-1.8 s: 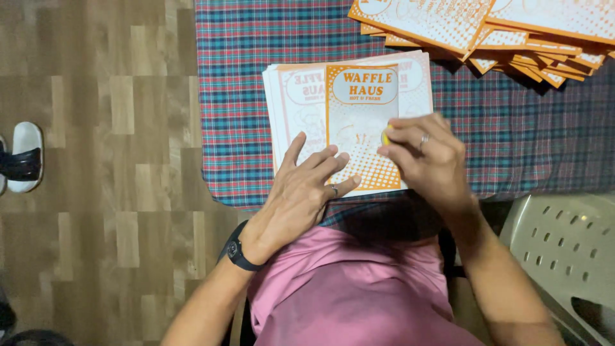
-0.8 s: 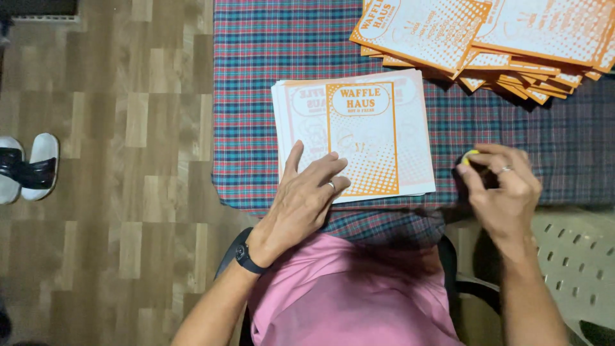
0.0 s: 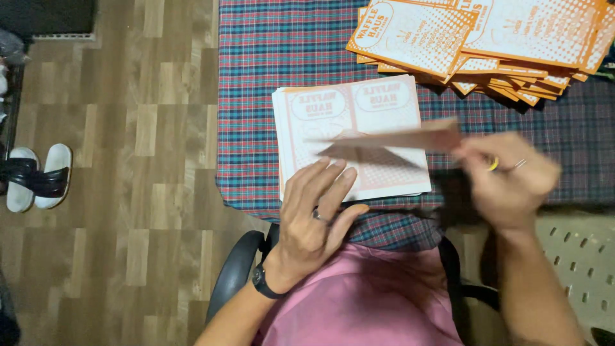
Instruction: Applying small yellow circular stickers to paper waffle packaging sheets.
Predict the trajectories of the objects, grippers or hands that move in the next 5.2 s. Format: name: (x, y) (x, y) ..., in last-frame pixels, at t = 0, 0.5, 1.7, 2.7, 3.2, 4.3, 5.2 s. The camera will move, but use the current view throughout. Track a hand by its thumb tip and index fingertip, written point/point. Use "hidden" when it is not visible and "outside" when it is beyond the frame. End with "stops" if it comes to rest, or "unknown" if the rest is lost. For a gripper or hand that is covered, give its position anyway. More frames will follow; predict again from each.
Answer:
folded orange and white waffle bag: (394, 140) (505, 36) stops
white printed waffle packaging sheet: (356, 125) (356, 125) (356, 125) (364, 132) (366, 134) (370, 136) (370, 138)
left hand: (364, 207)/(355, 176) (373, 197)/(365, 176) (371, 191)/(364, 178) (370, 198)/(365, 179) (368, 189)/(366, 180) (370, 196)/(366, 179) (372, 197)/(365, 178)
right hand: (463, 141)/(468, 142) (531, 64)/(550, 54) (410, 176)/(410, 160) (411, 174)/(410, 166) (411, 195)/(409, 165) (408, 174)/(409, 166) (410, 172)/(406, 166)

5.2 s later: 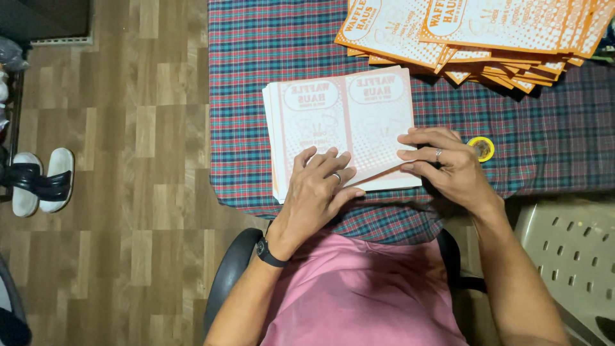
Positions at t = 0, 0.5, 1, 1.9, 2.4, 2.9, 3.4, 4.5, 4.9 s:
white printed waffle packaging sheet: (347, 130) (349, 126) (352, 131) (383, 133) (376, 147) (378, 153) (372, 140) (351, 126) (347, 128)
left hand: (364, 190)/(356, 172) (356, 173)/(354, 169) (353, 183)/(343, 168) (326, 156)/(321, 147) (320, 155)/(316, 145) (323, 158)/(315, 147) (317, 154)/(314, 146) (347, 182)/(346, 177) (344, 179)/(344, 180)
right hand: (402, 165)/(398, 159) (435, 130)/(423, 140) (401, 150)/(405, 138) (406, 163)/(422, 146) (407, 163)/(421, 149) (406, 159)/(419, 154) (412, 160)/(424, 153) (409, 148)/(414, 141) (381, 174)/(382, 175)

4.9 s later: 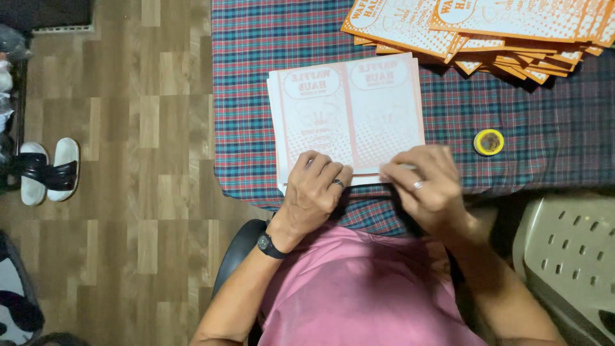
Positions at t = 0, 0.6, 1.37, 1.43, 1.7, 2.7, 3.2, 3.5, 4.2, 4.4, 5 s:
left hand: (347, 171)/(347, 171) (335, 177)/(336, 176) (295, 173)/(287, 176) (296, 173)/(287, 177) (296, 171)/(285, 178) (298, 172)/(287, 177) (303, 177)/(311, 176) (306, 188)/(310, 174) (330, 197)/(335, 170) (333, 195)/(345, 167) (308, 187)/(358, 160)
right hand: (385, 166)/(386, 166) (365, 176)/(365, 176) (363, 171)/(364, 171) (363, 169)/(363, 169) (364, 165)/(362, 161) (364, 165)/(361, 161) (365, 166)/(362, 162) (366, 164)/(364, 160) (370, 165)/(371, 160) (381, 166)/(382, 162) (386, 167)/(384, 160)

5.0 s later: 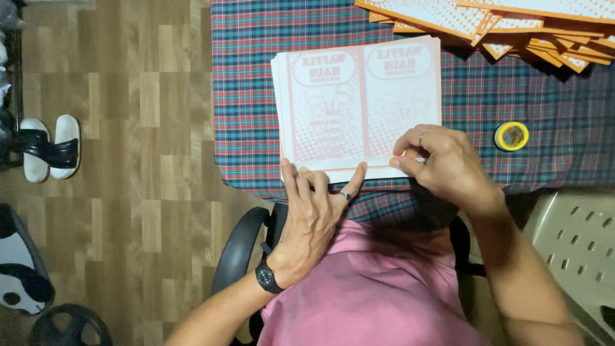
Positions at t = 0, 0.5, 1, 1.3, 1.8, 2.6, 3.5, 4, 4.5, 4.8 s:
small yellow round cap: (511, 136) (511, 136) (466, 138) (385, 164) (400, 163) (363, 167) (432, 165) (333, 169) (343, 169) (260, 164)
left hand: (313, 183)/(369, 157) (312, 187)/(371, 162) (321, 191)/(369, 161) (324, 190)/(368, 161) (319, 192)/(349, 168) (342, 200)/(343, 169) (331, 193)/(343, 170) (350, 206)/(340, 166) (354, 178)/(342, 161) (279, 170)/(265, 161)
right hand: (398, 162)/(396, 154) (459, 147)/(462, 139) (453, 149)/(464, 139) (388, 174)/(382, 162) (400, 174)/(394, 163) (368, 176)/(363, 168) (428, 177)/(433, 161) (329, 189)/(332, 143) (369, 174)/(373, 168) (371, 174)/(374, 172)

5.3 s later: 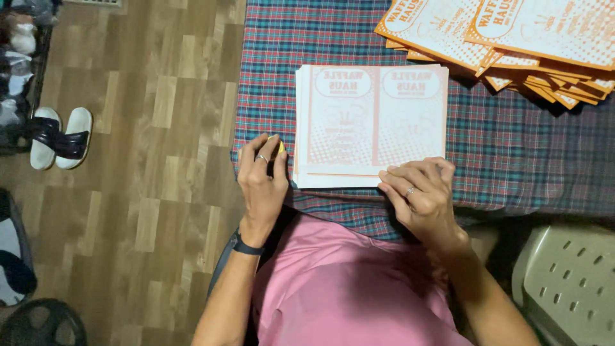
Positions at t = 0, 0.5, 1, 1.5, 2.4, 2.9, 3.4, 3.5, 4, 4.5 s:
white printed waffle packaging sheet: (376, 120) (376, 120) (376, 123) (368, 130) (356, 112) stops
left hand: (286, 153)/(279, 140) (315, 172)/(315, 174) (310, 174)/(311, 179) (326, 183)/(324, 178) (374, 168)/(372, 152) (387, 180)/(386, 170) (402, 180)/(393, 179) (403, 179)/(392, 178) (404, 176)/(390, 176) (399, 175)/(389, 177)
right hand: (379, 182)/(381, 178) (380, 184)/(382, 181) (380, 184)/(382, 180) (376, 175)/(370, 173) (411, 181)/(412, 179) (413, 179)/(412, 180) (411, 180)/(413, 181) (411, 180)/(413, 179) (416, 176)/(420, 178) (416, 175)/(422, 178)

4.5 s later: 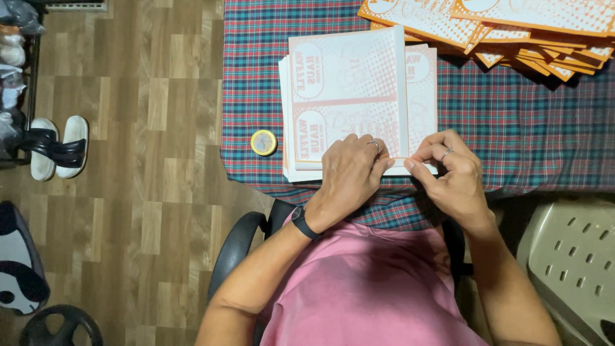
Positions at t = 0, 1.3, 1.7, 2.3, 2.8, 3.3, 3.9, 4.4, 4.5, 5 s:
small yellow round cap: (263, 142) (263, 142) (263, 142) (263, 142) (263, 142) (263, 142) (268, 143) (301, 154) (308, 157) (342, 168)
left hand: (390, 161)/(380, 164) (342, 170)/(328, 165) (328, 166)/(312, 169) (312, 166)/(298, 172) (303, 164)/(293, 164) (329, 176)/(322, 171) (265, 152)/(268, 131) (356, 172)/(361, 158) (344, 174)/(345, 161) (341, 168)/(336, 154)
right hand: (408, 160)/(414, 163) (384, 187)/(378, 167) (381, 184)/(372, 167) stops

